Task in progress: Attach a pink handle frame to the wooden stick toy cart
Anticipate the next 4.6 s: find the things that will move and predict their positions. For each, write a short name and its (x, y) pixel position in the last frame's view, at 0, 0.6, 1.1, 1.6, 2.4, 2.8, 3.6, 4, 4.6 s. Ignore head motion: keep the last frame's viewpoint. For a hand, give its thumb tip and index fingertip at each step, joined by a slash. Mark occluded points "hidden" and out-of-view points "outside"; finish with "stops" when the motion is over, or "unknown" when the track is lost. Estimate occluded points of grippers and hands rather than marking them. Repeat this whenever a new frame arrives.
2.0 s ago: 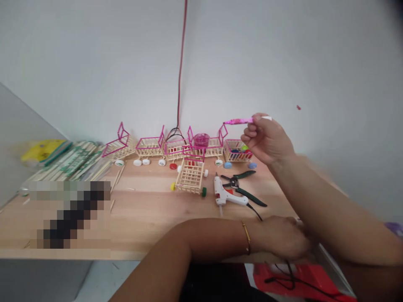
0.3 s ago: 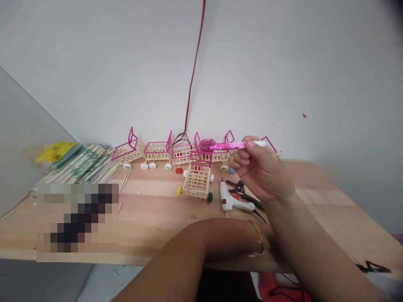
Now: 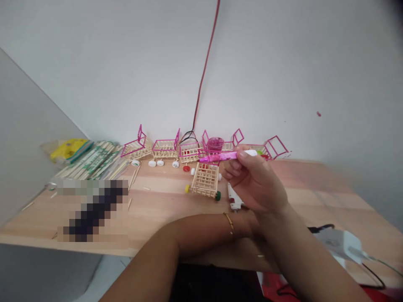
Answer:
pink and white paint brush: (228, 156) (221, 157) (229, 160) (224, 169) (230, 169) (223, 175) (224, 176) (223, 176) (219, 178)
wooden stick toy cart with yellow, green and white wheels: (205, 180) (205, 180) (205, 180) (201, 181) (200, 186) (207, 194) (210, 192) stops
right hand: (236, 151)/(241, 157) (225, 154)/(233, 159) (231, 155)/(237, 162) (232, 161)/(230, 168) (231, 171)/(228, 168) (223, 177)/(220, 173) (223, 178)/(222, 174) (224, 178)/(222, 174) (219, 180)/(217, 176)

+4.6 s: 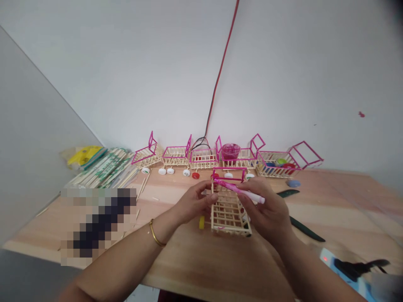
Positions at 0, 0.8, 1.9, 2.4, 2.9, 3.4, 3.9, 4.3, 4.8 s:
pink and white paint brush: (239, 191) (240, 192) (246, 184) (253, 180) (252, 179) (251, 177) (250, 179) (248, 181) (251, 183)
wooden stick toy cart with yellow, green and white wheels: (229, 209) (227, 206) (216, 189) (212, 191) (211, 187) (211, 186) (214, 191) (217, 192) (220, 192)
left hand: (219, 196)/(221, 187) (216, 193)/(217, 186) (207, 181)/(207, 175) (206, 180)/(208, 171) (207, 194)/(198, 162) (210, 213)/(198, 162) (210, 214)/(203, 164) (214, 219)/(206, 164) (217, 221)/(209, 164)
right hand: (240, 194)/(237, 188) (240, 194)/(237, 190) (247, 187)/(243, 182) (259, 179)/(254, 177) (259, 177)/(254, 176) (258, 176)/(254, 176) (254, 179)/(251, 176) (249, 182)/(246, 178) (250, 184)/(246, 180)

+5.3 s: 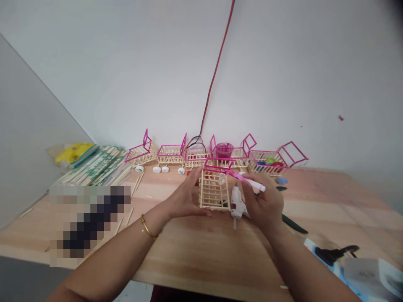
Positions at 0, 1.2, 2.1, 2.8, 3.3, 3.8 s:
pink and white paint brush: (246, 180) (230, 186) (231, 185) (231, 185) (273, 166) (241, 179)
wooden stick toy cart with yellow, green and white wheels: (214, 190) (219, 200) (218, 201) (218, 201) (204, 194) (207, 203)
left hand: (212, 219)/(204, 163) (213, 231)/(215, 175) (212, 229)/(215, 175) (211, 228)/(214, 174) (183, 193)/(212, 178) (175, 196)/(212, 178)
right hand: (242, 181)/(240, 179) (230, 189)/(227, 185) (232, 188)/(228, 184) (232, 189)/(228, 184) (279, 164)/(273, 167) (244, 179)/(240, 175)

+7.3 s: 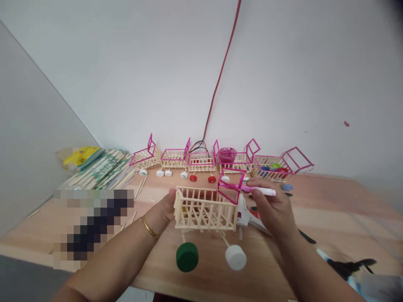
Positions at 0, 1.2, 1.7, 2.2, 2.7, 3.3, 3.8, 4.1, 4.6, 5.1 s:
pink and white paint brush: (253, 190) (249, 191) (267, 185) (255, 178) (251, 177) (254, 177) (244, 178) (240, 178) (240, 179) (263, 192)
wooden stick toy cart with yellow, green and white wheels: (206, 210) (208, 208) (221, 204) (221, 199) (224, 201) (230, 197) (225, 204) (221, 209) (221, 209) (213, 192)
left hand: (174, 191)/(211, 188) (176, 192)/(213, 184) (218, 227)/(218, 178) (219, 228)/(213, 174) (218, 231)/(214, 175) (186, 175)/(194, 166) unknown
right hand: (251, 188)/(246, 187) (248, 187)/(243, 187) (262, 190)/(261, 181) (237, 186)/(248, 175) (235, 185)/(248, 176) (242, 183)/(253, 174) (234, 188)/(241, 177) (230, 191)/(238, 181) (233, 187)/(238, 178) (264, 201)/(259, 183)

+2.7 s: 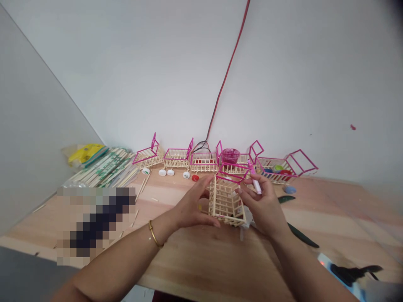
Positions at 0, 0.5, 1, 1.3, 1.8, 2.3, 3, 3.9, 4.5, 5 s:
pink and white paint brush: (254, 179) (258, 178) (247, 179) (243, 179) (243, 180) (267, 193) (246, 200) (242, 200) stops
wooden stick toy cart with yellow, green and white wheels: (227, 201) (232, 197) (227, 204) (224, 209) (223, 210) (215, 192) stops
left hand: (220, 232)/(217, 175) (190, 175)/(196, 166) unknown
right hand: (238, 186)/(251, 178) (245, 184)/(257, 175) (237, 189)/(244, 178) (233, 191)/(241, 182) (236, 188)/(241, 179) (268, 202)/(263, 185) (244, 206)/(238, 194) (241, 206)/(235, 195) stops

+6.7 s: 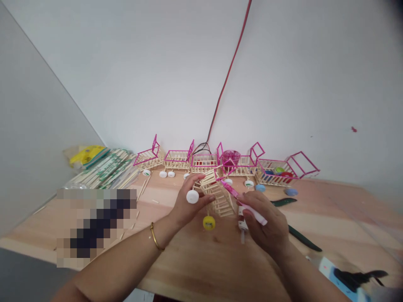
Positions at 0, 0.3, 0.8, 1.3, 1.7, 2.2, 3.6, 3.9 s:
pink and white paint brush: (244, 202) (255, 207) (251, 204) (249, 203) (250, 203) (267, 200) (261, 203) (263, 198)
wooden stick toy cart with yellow, green and white wheels: (215, 193) (210, 185) (205, 179) (204, 179) (205, 178) (211, 184) (220, 192) (221, 195)
left hand: (213, 196)/(205, 178) (212, 195)/(201, 176) (210, 193)/(201, 174) (207, 190)/(201, 175) (205, 190)/(202, 175) (209, 195)/(212, 182) (211, 202)/(222, 191) (213, 204)/(221, 194)
right hand: (244, 209)/(237, 199) (255, 216)/(248, 202) (249, 212)/(245, 199) (248, 209)/(243, 199) (248, 207)/(243, 198) (265, 199)/(256, 197) (256, 197)/(251, 204) (258, 196)/(252, 197)

